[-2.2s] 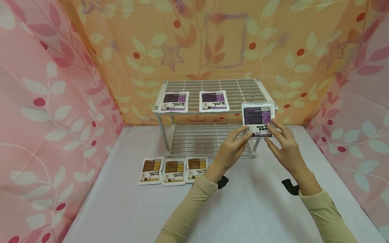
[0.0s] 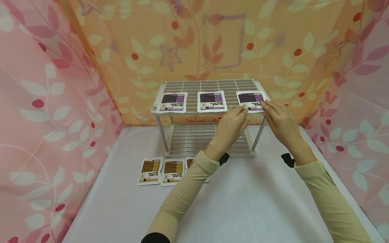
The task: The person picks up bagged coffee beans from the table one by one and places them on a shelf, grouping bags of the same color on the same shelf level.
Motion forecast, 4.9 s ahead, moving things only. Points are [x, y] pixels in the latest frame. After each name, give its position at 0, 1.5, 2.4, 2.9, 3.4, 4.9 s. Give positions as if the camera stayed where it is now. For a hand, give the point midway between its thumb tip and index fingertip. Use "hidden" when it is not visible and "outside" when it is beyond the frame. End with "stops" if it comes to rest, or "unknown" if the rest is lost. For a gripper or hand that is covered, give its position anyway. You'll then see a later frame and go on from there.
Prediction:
left hand: [249, 114] [247, 113] [238, 126] [231, 134] [224, 142] [198, 162]
right hand: [263, 109] [256, 109] [248, 121] [242, 129] [230, 140] [210, 164]

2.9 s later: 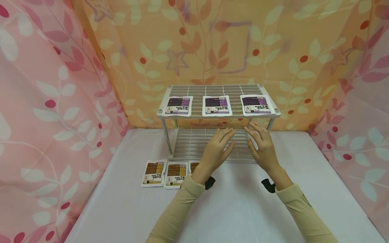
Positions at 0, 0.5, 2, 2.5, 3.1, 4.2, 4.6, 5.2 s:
yellow-brown and white coffee bag: [195, 167] [195, 167] [195, 167] [195, 167] [204, 169] [206, 167] [210, 164] [216, 159]
left hand: [235, 138] [228, 146] [202, 165] [195, 169] [193, 171] [198, 174] [203, 171] [207, 169]
right hand: [247, 134] [234, 145] [213, 167] [210, 172] [207, 174] [210, 176] [213, 173] [220, 170]

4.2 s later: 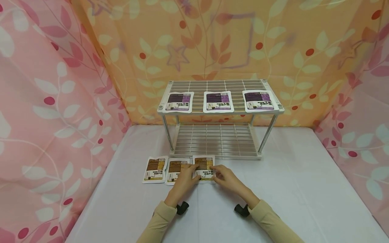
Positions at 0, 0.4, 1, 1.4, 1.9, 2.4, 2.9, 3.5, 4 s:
yellow-brown and white coffee bag: [204, 168] [208, 165] [216, 161] [221, 158] [228, 154] [234, 150] [237, 147] [240, 146] [243, 145]
left hand: [199, 171] [204, 169] [209, 166] [214, 164] [221, 161] [228, 157] [232, 155] [237, 155] [240, 154]
right hand: [211, 173] [214, 171] [222, 167] [227, 165] [233, 160] [239, 156] [242, 153] stops

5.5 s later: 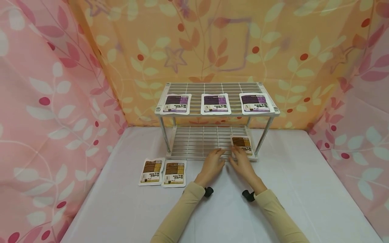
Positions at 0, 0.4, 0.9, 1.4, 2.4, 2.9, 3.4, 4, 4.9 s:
yellow-brown and white coffee bag: [174, 173] [174, 173] [174, 173] [174, 173] [174, 173] [174, 173] [176, 174] [180, 173] [189, 169]
left hand: [224, 156] [217, 157] [208, 161] [202, 164] [185, 171] [181, 173] [181, 173] [181, 175] [186, 173]
right hand: [229, 153] [222, 155] [214, 160] [209, 162] [197, 171] [191, 173] [186, 175] [186, 177] [195, 174]

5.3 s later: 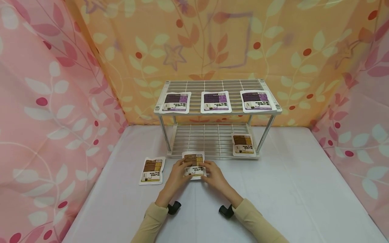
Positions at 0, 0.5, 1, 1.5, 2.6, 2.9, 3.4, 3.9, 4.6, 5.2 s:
yellow-brown and white coffee bag: [194, 165] [202, 162] [206, 159] [210, 155] [212, 146] stops
left hand: [191, 170] [198, 169] [203, 167] [206, 163] [211, 153] [211, 153] [210, 151] [206, 154] [195, 158] [181, 162]
right hand: [200, 171] [207, 168] [211, 167] [215, 163] [217, 154] [217, 154] [215, 153] [206, 156] [196, 158] [187, 165]

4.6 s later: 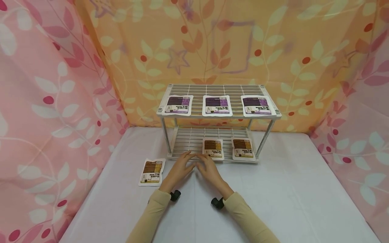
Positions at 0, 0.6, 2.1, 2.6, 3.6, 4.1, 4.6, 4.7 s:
yellow-brown and white coffee bag: [152, 172] [152, 172] [154, 172] [155, 172] [161, 172] [166, 170] [172, 167] [174, 167]
left hand: [195, 160] [181, 164] [151, 169] [149, 171] [155, 175] [160, 173] [166, 171] [167, 170]
right hand: [196, 160] [187, 166] [165, 174] [159, 178] [167, 179] [172, 178] [178, 176] [179, 175]

